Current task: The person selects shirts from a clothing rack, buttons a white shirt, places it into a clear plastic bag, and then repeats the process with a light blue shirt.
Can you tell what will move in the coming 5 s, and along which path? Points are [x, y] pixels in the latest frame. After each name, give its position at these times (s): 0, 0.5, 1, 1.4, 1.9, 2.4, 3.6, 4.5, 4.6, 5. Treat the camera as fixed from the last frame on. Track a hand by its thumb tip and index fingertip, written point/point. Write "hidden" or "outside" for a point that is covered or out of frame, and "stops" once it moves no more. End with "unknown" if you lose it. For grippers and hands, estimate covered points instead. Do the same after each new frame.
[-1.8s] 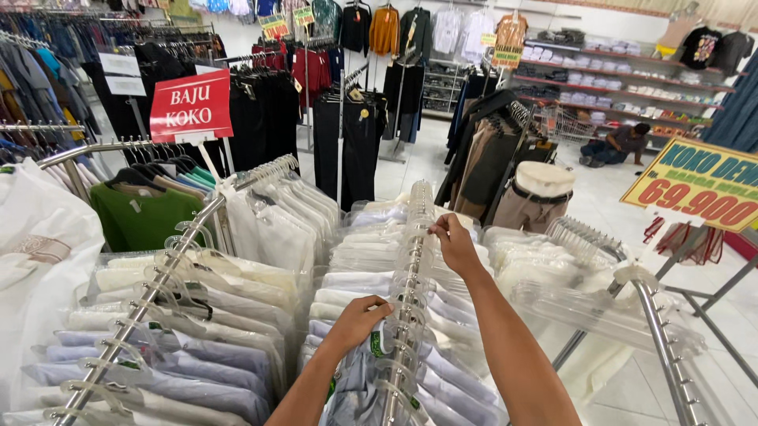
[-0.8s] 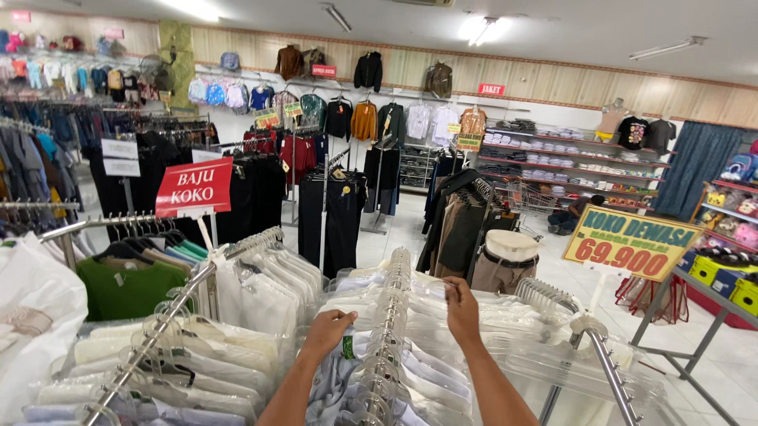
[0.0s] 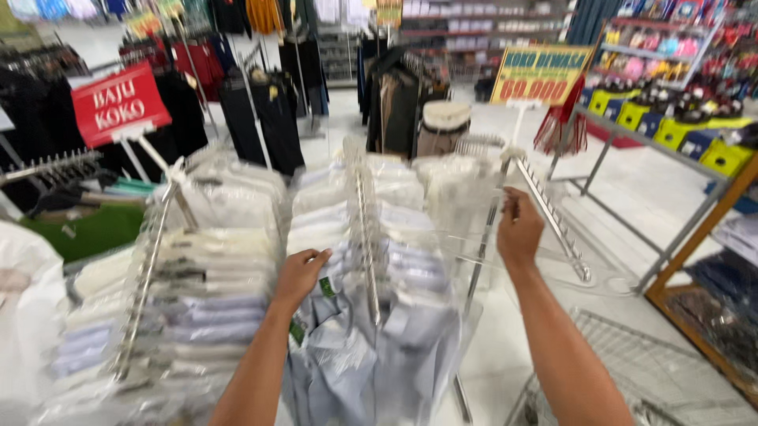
light blue embroidered shirt: [328, 355] outside outside outside outside outside [327, 391] [344, 398] [342, 402] [350, 400]
clear plastic hanger: [512, 254] [485, 360] [390, 344] [383, 343] [393, 335] [393, 335] [393, 335] [397, 335] [396, 336] [396, 346]
left hand: [331, 252]/[328, 263] [324, 411]/[323, 420] outside outside outside outside [300, 385]/[293, 383] [333, 391]/[334, 376] [331, 393]/[330, 382] [343, 372]/[343, 362]
right hand: [510, 199]/[505, 190] [458, 325]/[448, 317] [379, 303]/[372, 297] [387, 307]/[383, 300] outside outside [346, 370]/[336, 370] [345, 388]/[339, 387] [345, 390]/[341, 390] [358, 404]/[351, 394]

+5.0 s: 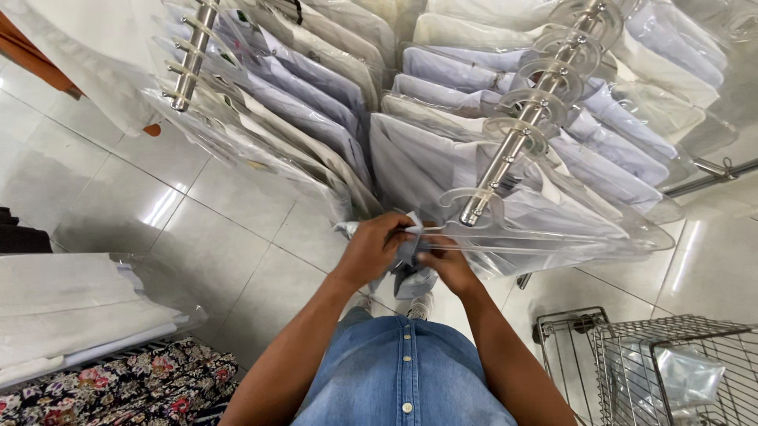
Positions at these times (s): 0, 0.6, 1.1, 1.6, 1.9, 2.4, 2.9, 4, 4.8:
light blue embroidered shirt: [405, 258] [374, 244] [425, 255] [461, 257] [473, 264] [458, 262] [441, 262] [432, 252] [445, 267]
clear plastic hanger: [491, 237] [475, 248] [472, 253] [463, 243] [471, 235] [464, 228] stops
left hand: [408, 235]/[415, 226] [447, 233]/[450, 225] [460, 241]/[476, 231] [453, 240]/[464, 231] [459, 236]/[465, 227] [454, 230]/[456, 219] [419, 215]/[408, 208] [357, 223]/[370, 203] [346, 235]/[331, 222]
right hand: [414, 259]/[414, 243] [449, 255]/[442, 250] [481, 260]/[493, 252] [572, 307]/[567, 284] [612, 303]/[623, 305] [541, 286]/[584, 275] [507, 268]/[509, 254] [533, 275]/[554, 246] [557, 293]/[562, 286]

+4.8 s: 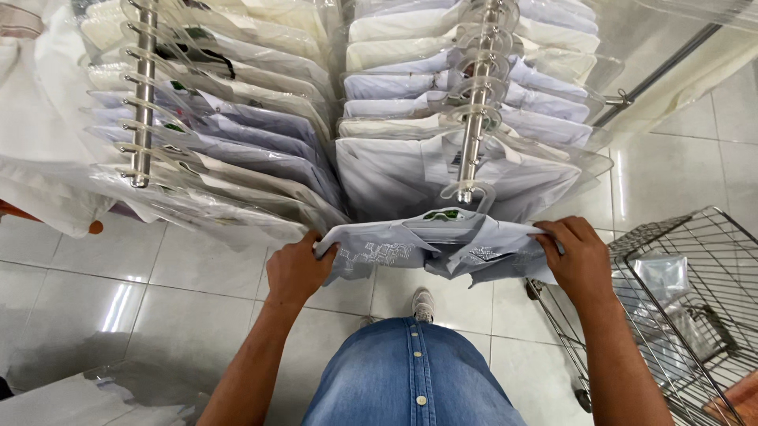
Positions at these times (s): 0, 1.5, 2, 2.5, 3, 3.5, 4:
light blue embroidered shirt: [436, 245] [430, 244] [438, 248] [431, 227] [430, 232] [439, 237] [442, 247]
left hand: [336, 250]/[318, 244] [288, 304]/[282, 301] [356, 308]/[334, 295] [403, 284]/[401, 271] [410, 255]/[397, 248] [416, 272]/[407, 269] [418, 324]/[416, 297]
right hand: [535, 233]/[537, 225] [526, 344]/[539, 345] [476, 327]/[489, 314] [439, 314]/[446, 312] [428, 260]/[430, 257] [444, 306]/[453, 311] [448, 320]/[459, 319]

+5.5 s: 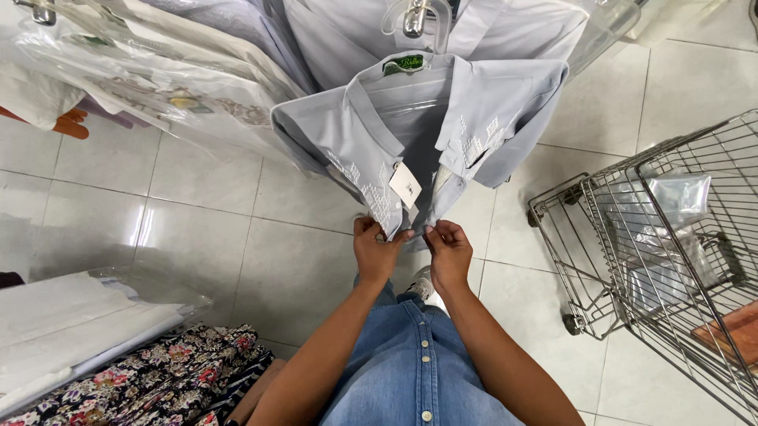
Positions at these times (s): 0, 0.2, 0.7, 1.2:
left hand: [412, 227]/[388, 239] [415, 232]/[389, 239] [422, 236]/[414, 236] [410, 228]/[417, 224]
right hand: [427, 227]/[438, 221] [425, 230]/[433, 228] stops

